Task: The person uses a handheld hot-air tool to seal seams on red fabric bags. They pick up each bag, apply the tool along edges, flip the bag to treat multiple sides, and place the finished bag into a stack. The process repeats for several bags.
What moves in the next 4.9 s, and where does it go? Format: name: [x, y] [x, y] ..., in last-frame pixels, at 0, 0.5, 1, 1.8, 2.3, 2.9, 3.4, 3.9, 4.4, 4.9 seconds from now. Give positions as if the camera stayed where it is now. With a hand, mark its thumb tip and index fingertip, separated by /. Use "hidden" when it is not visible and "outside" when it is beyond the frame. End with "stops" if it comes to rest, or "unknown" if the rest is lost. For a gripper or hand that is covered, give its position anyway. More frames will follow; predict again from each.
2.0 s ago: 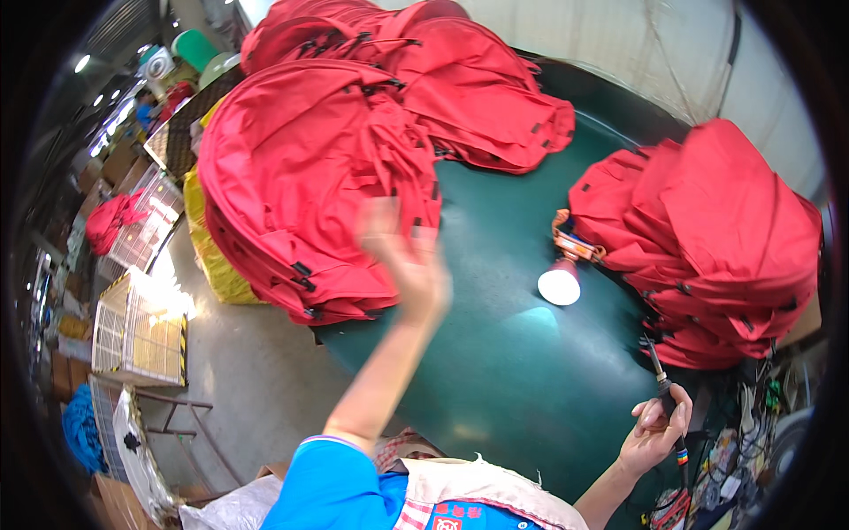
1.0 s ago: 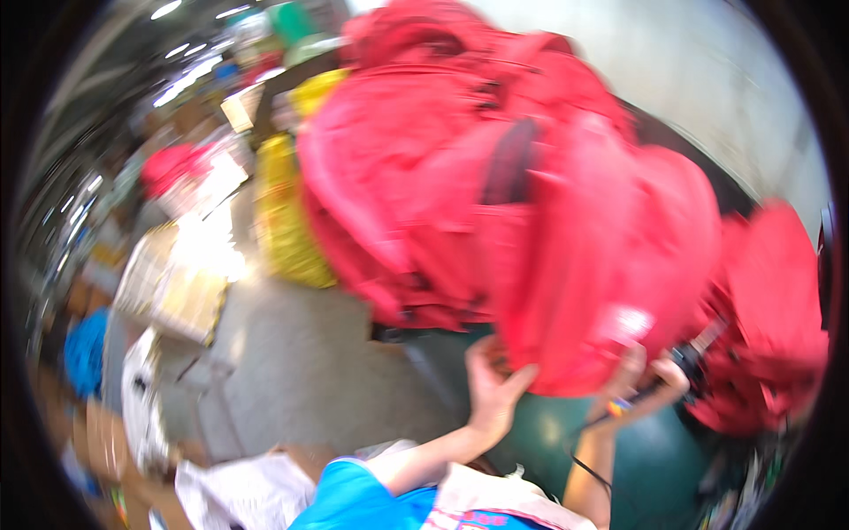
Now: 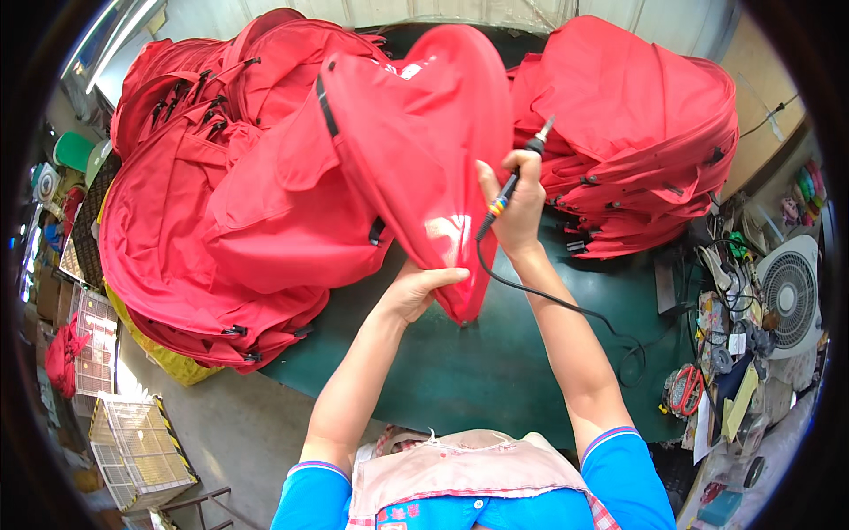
black corded soldering iron: [520, 172] [526, 348] [561, 299] [580, 305] [509, 351] [467, 87] [655, 50] [487, 156] [530, 312] [521, 317]
red fabric canopy with bear print: [385, 166] [389, 173] [389, 173] [414, 185] [427, 187] [408, 246] [390, 156] [429, 156] [445, 163] [449, 161]
left hand: [458, 264]/[451, 233] [467, 271]/[451, 233] [471, 275]/[449, 235] [449, 268]/[421, 236] [472, 263]/[448, 234] [441, 415]/[440, 350] [447, 245]/[433, 210] [464, 261]/[445, 229] [458, 256]/[443, 230] [468, 264]/[453, 240]
right hand: [484, 169]/[511, 169] [513, 332]/[508, 312] [532, 280]/[519, 293] [553, 295]/[562, 280] [488, 328]/[480, 309] [452, 113]/[452, 84] [592, 18]/[634, 4] [458, 173]/[478, 153] [509, 318]/[515, 279] [499, 291]/[486, 276]

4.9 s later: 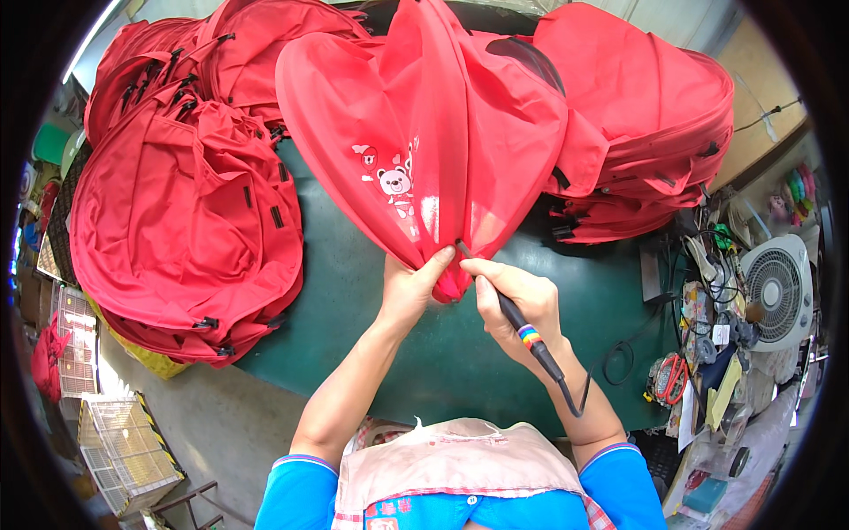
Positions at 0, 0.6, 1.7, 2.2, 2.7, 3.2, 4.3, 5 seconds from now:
black corded soldering iron: [509, 307] [522, 197] [634, 296] [651, 327] [630, 274] [426, 256] [498, 158] [504, 312]
red fabric canopy with bear print: [431, 139] [403, 148] [473, 137] [643, 56] [601, 86] stops
red fabric canopy with bear print: [183, 225] [183, 225] [183, 225] [183, 225] [183, 225] [165, 204] [357, 138] [363, 144]
left hand: [451, 249]/[434, 222] [390, 250]/[382, 234] [426, 220]/[408, 185] [667, 104]/[650, 105] [383, 219]/[332, 186] [237, 283]/[195, 266] [438, 246]/[433, 209] [447, 241]/[442, 223]
right hand: [485, 279]/[471, 263] [491, 197]/[500, 192] [635, 284]/[606, 268] [659, 321]/[640, 303] [650, 283]/[633, 255] [393, 265]/[397, 229] [471, 156]/[494, 156] [488, 279]/[474, 268]

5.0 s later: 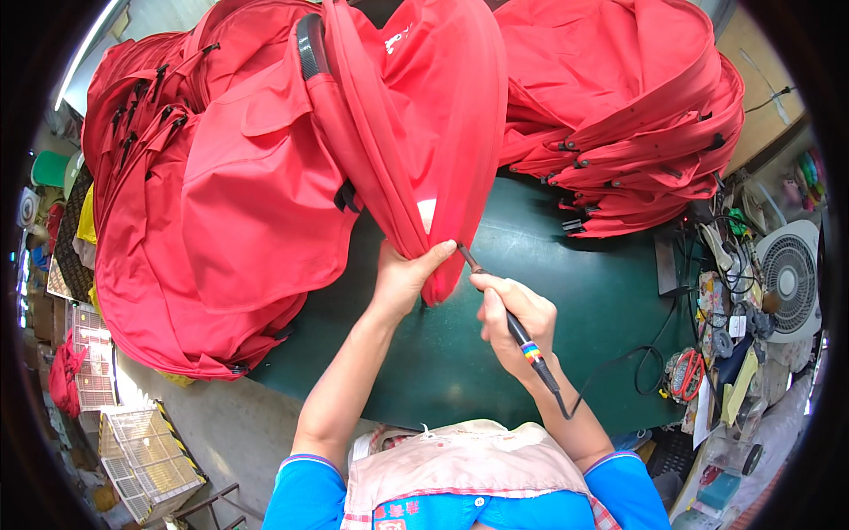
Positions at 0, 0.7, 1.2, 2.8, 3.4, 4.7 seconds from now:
black corded soldering iron: [511, 321] [502, 282] [592, 309] outside [546, 140] [560, 214]
red fabric canopy with bear print: [358, 146] [363, 167] [405, 185] [332, 168] [402, 140] [408, 144]
left hand: [450, 244]/[444, 225] [410, 275]/[389, 242] [447, 267]/[418, 219] [352, 246]/[315, 221] [440, 247]/[421, 210] [380, 243]/[376, 224]
right hand: [492, 286]/[478, 274] [460, 279]/[497, 256] [568, 292]/[578, 273] outside [519, 131]/[535, 120] [525, 200]/[539, 196]

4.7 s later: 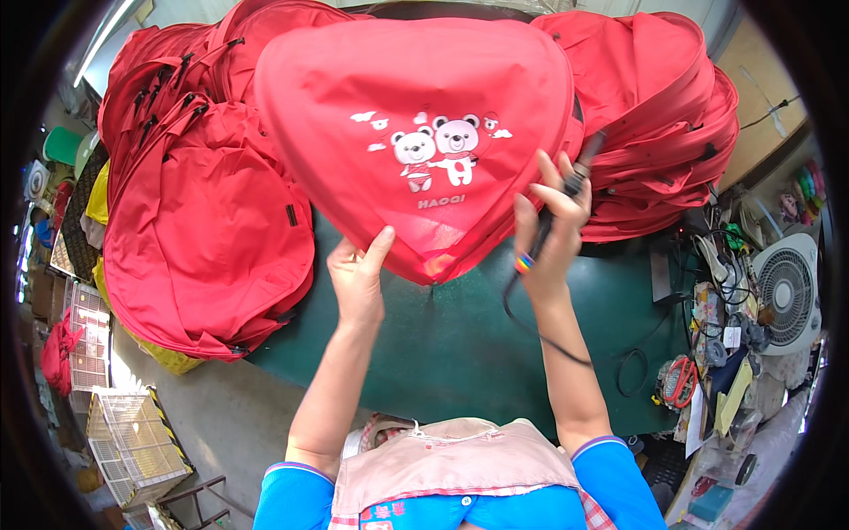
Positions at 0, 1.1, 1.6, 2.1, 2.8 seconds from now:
black corded soldering iron: [554, 212] [655, 316] [661, 333] [586, 261] [379, 237]
red fabric canopy with bear print: [418, 139] [500, 114] [640, 91] [523, 63] [523, 63]
red fabric canopy with bear print: [208, 238] [208, 238] [208, 238] [212, 238] [248, 238]
left hand: [386, 232]/[383, 215] [509, 223]/[493, 205] [685, 154]/[667, 155] [175, 305]/[142, 340] [366, 354]/[362, 332]
right hand: [522, 198]/[535, 194] [658, 305]/[635, 286] [666, 320]/[649, 303] [600, 258]/[577, 234] [311, 255]/[340, 233]

